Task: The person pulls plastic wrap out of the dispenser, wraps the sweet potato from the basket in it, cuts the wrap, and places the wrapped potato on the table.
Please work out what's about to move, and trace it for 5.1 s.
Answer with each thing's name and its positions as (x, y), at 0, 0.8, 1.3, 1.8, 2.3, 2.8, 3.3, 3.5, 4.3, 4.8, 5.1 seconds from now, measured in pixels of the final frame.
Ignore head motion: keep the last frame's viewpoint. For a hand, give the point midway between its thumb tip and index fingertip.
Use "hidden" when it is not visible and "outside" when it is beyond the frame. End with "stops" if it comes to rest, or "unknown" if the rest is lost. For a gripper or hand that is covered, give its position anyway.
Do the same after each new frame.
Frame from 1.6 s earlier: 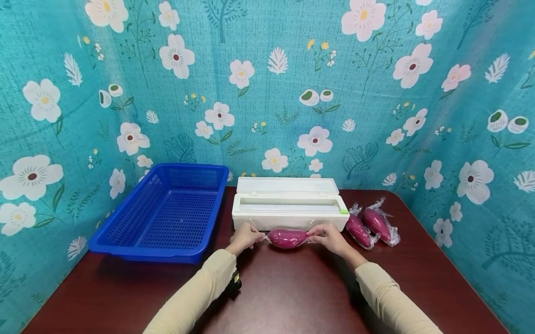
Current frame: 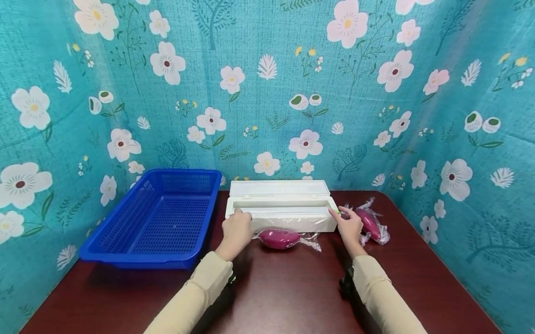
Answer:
green slide cutter: (338, 213) (338, 213) (338, 213) (338, 213) (336, 213) (336, 214) (330, 214) (328, 213) (318, 212) (314, 214) (314, 214)
left hand: (255, 227) (292, 221) (319, 218) (332, 207) (339, 212) (341, 212) (339, 212) (338, 212) (324, 212) stops

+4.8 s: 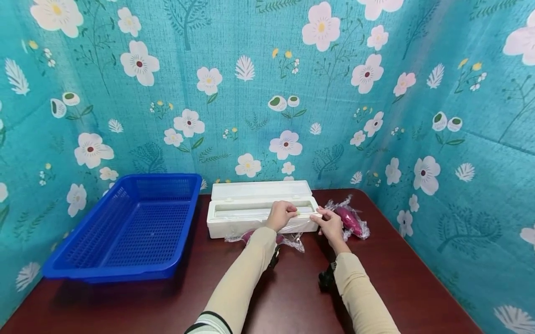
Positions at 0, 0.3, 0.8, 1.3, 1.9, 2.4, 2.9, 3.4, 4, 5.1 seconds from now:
green slide cutter: (296, 213) (295, 214) (293, 214) (271, 212) (255, 212) (237, 212) (234, 213) (227, 213) (215, 211) (212, 214)
left hand: (302, 213) (302, 213) (298, 213) (277, 211) (259, 211) (242, 209) (243, 210) (234, 209) (224, 206) (247, 214)

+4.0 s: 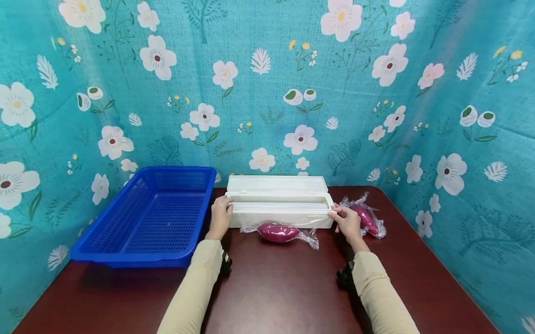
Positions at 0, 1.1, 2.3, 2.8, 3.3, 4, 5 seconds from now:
purple sweet potato in plastic wrap: (278, 232) (278, 232) (278, 239) (273, 257) (275, 265) (280, 271) (279, 266)
left hand: (238, 200) (260, 209) (275, 233) (274, 249) (275, 257) (274, 265) (272, 268)
right hand: (334, 210) (336, 211) (305, 235) (305, 250) (306, 259) (308, 269) (311, 275)

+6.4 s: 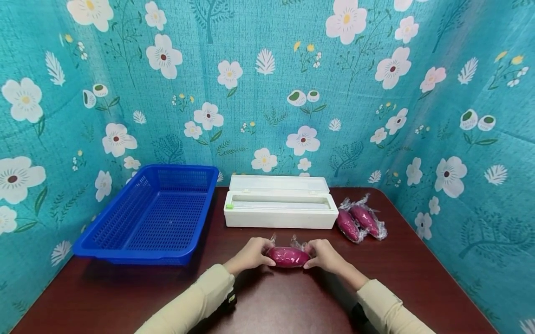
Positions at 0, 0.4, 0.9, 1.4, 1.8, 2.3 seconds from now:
purple sweet potato in plastic wrap: (288, 257) (288, 261) (287, 263) (291, 263) (315, 252) (343, 246)
right hand: (308, 261) (301, 264) (302, 264) (306, 263) (328, 257) (350, 252)

